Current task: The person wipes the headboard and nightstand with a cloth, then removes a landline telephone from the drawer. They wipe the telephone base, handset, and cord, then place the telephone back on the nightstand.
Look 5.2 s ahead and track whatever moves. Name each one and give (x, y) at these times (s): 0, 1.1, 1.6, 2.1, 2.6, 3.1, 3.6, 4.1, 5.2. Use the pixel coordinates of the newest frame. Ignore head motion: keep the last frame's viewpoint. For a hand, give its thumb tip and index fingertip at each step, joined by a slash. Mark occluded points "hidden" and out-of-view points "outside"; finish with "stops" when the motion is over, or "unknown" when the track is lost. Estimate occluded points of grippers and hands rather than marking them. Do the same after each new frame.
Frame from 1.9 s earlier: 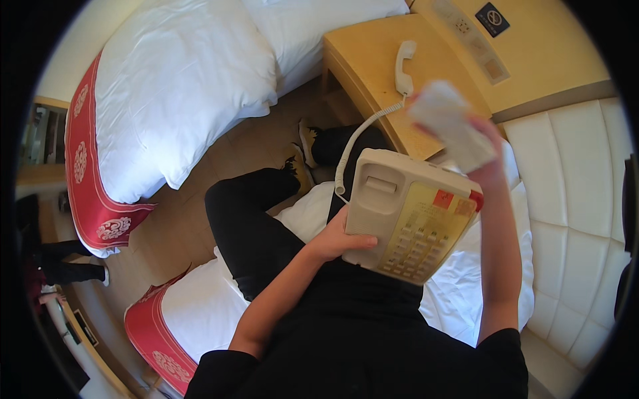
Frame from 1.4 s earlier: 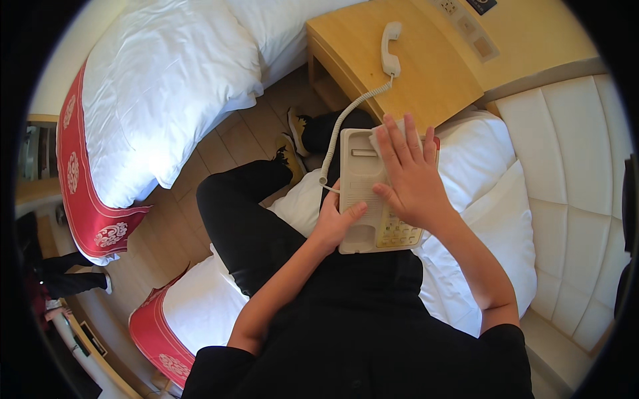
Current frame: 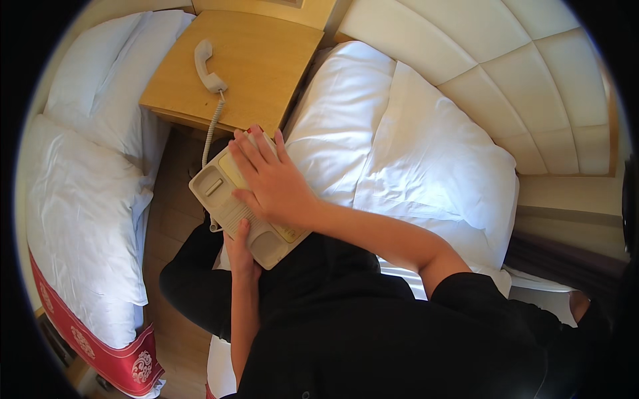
beige telephone base: (250, 204) (257, 197) (259, 193) (262, 193) (259, 192) (257, 192) (257, 190) (261, 183) (257, 186)
white wiping cloth: (258, 145) hidden (301, 203) (301, 179) (281, 151) (312, 191) (242, 164) (274, 239) (283, 228)
left hand: (244, 218)/(237, 202) (246, 208)/(249, 199) (244, 208)/(250, 198) (244, 206)/(251, 197) (246, 208)/(248, 197) (242, 207)/(249, 197) (247, 203)/(247, 193) (227, 205)/(250, 190) (234, 201)/(248, 190)
right hand: (238, 195)/(236, 147) (282, 206)/(267, 168) (312, 210)/(292, 186) (299, 175)/(290, 154) (272, 148)/(269, 139) (311, 191)/(298, 171) (250, 191)/(238, 148) (286, 252)/(259, 230) (293, 226)/(272, 225)

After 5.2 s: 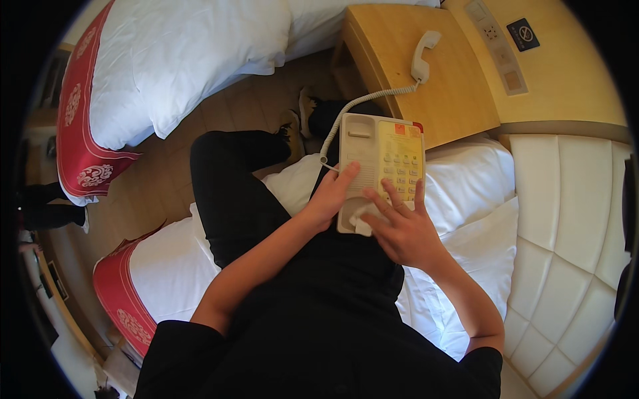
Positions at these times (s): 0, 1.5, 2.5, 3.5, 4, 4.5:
beige telephone base: (380, 173) (385, 177) (386, 176) (385, 179) (386, 181) (389, 184)
white wiping cloth: (363, 220) (370, 225) (373, 224) (399, 161) (358, 157) (401, 131)
left hand: (356, 163)/(366, 165) (360, 170)/(363, 168) (348, 160)/(364, 167) (365, 175)/(364, 166) (369, 181)/(366, 171) (375, 185)/(373, 172)

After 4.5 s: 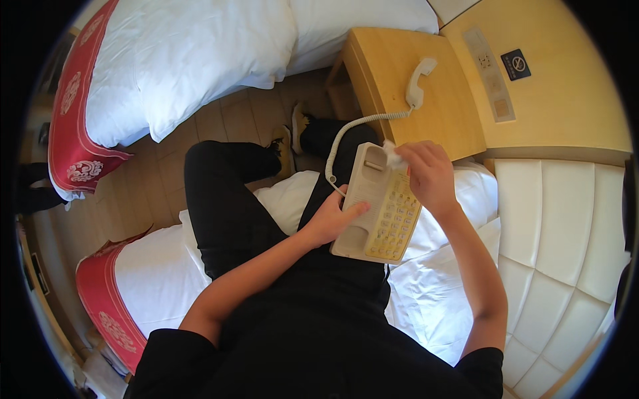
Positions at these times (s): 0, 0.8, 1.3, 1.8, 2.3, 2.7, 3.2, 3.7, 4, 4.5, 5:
beige telephone base: (379, 204) (377, 208) (371, 203) (378, 207) (377, 211) (377, 207) (377, 205) (382, 208) (381, 211) (385, 214) (397, 244)
white wiping cloth: (394, 156) (365, 165) (364, 181) (373, 174) (387, 158) (377, 164) (376, 150) (376, 154) (385, 168) (455, 171) (425, 206)
left hand: (367, 205)/(365, 192) (370, 205)/(362, 195) (371, 202)/(364, 191) (374, 206)/(365, 195) (378, 211)/(366, 196) (375, 208)/(367, 193) (374, 211)/(367, 194) (369, 213)/(366, 198) (367, 210)/(365, 198) (361, 216)/(363, 194) (364, 216)/(379, 206)
right hand: (408, 164)/(399, 152) (381, 168)/(377, 161) (378, 188)/(366, 176) (383, 182)/(374, 172) (394, 164)/(391, 155) (390, 170)/(381, 160) (387, 160)/(382, 146) (381, 157)/(381, 148) (394, 163)/(397, 156) (468, 161)/(464, 151) (441, 209)/(415, 176)

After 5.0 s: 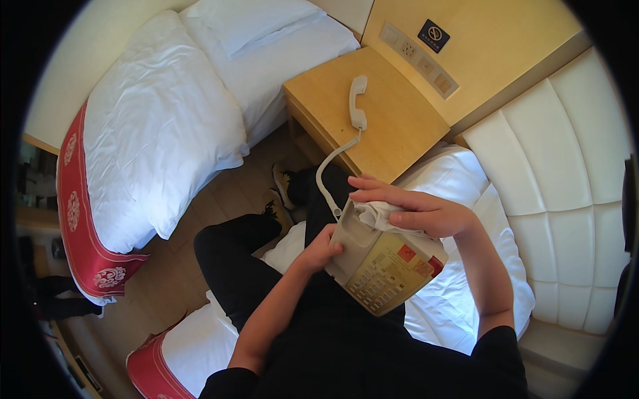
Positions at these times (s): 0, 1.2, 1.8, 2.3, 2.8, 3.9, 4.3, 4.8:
beige telephone base: (385, 256) (311, 242) (311, 251) (307, 252) (306, 245) (307, 238) (318, 233) (320, 229)
white wiping cloth: (384, 216) (346, 207) (327, 217) (303, 235) (298, 270) (348, 238) (347, 245) (317, 226)
left hand: (342, 245)/(361, 231) (303, 210)/(335, 201) (300, 216)/(329, 205) (298, 219)/(326, 207) (299, 217)/(326, 206) (308, 213)/(330, 203) (319, 210)/(339, 200) (326, 215)/(344, 205)
right hand: (389, 215)/(359, 198) (350, 206)/(343, 182) (323, 245)/(332, 202) (302, 257)/(303, 214) (305, 288)/(302, 245) (358, 250)/(354, 225) (354, 266)/(353, 229) (320, 260)/(329, 207)

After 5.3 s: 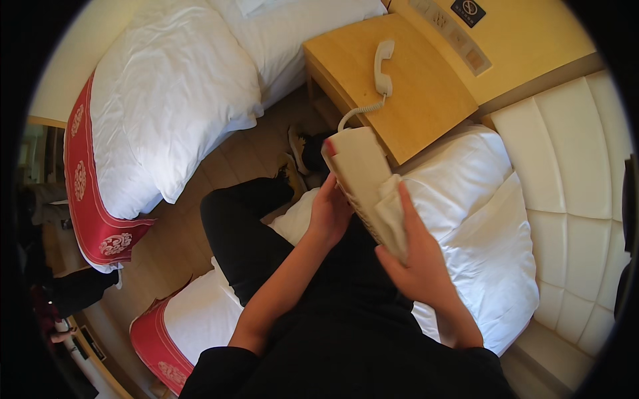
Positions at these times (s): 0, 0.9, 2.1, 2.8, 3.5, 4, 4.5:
beige telephone base: (366, 188) (430, 143) (429, 104) stops
beige telephone handset: (381, 67) (384, 58) (356, 44) (353, 33) (377, 46) stops
white wiping cloth: (392, 214) hidden (465, 117) (377, 116) (394, 142) (391, 110) (387, 111)
coiled telephone cord: (352, 113) (365, 133) (361, 106) (349, 111) (343, 96) (340, 100) (339, 107)
left hand: (333, 174)/(351, 166) (389, 83)/(368, 75) (349, 67)/(346, 72) (343, 60)/(331, 48) (385, 99)/(385, 87) (381, 110)/(384, 102) (378, 115)/(377, 111)
right hand: (384, 249)/(406, 183) (455, 172)/(448, 159) (455, 122)/(464, 110) (382, 116)/(388, 107) (408, 139)/(398, 128) (404, 105)/(393, 98) (393, 102)/(380, 102)

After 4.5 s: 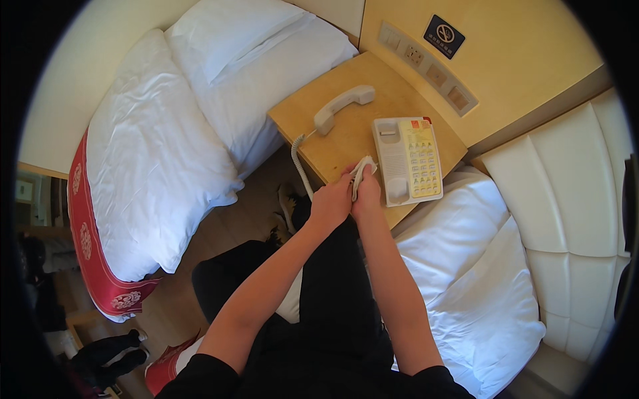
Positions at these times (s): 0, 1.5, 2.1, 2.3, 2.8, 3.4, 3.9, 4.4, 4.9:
white wiping cloth: (361, 175) (354, 195) (347, 205) (339, 202) (338, 207) (328, 214) (348, 204) (321, 216) (347, 203)
coiled telephone cord: (307, 186) (298, 189) (293, 193) (293, 195) (292, 204) (289, 209) (284, 208) stops
left hand: (349, 186)/(349, 180) (335, 205)/(331, 201) (331, 215)/(329, 211) (329, 218)/(327, 214) (325, 222)/(321, 220) (317, 229)/(314, 224) (311, 232)/(307, 230) (313, 228)/(313, 223) (313, 228)/(311, 223)
right hand: (367, 164)/(354, 165) (369, 181)/(349, 180) (360, 191)/(338, 190) (351, 195)/(329, 196) (346, 196)/(330, 200) (339, 204)/(319, 204) (365, 184)/(350, 186) (330, 208)/(312, 207) (363, 182)/(350, 182)

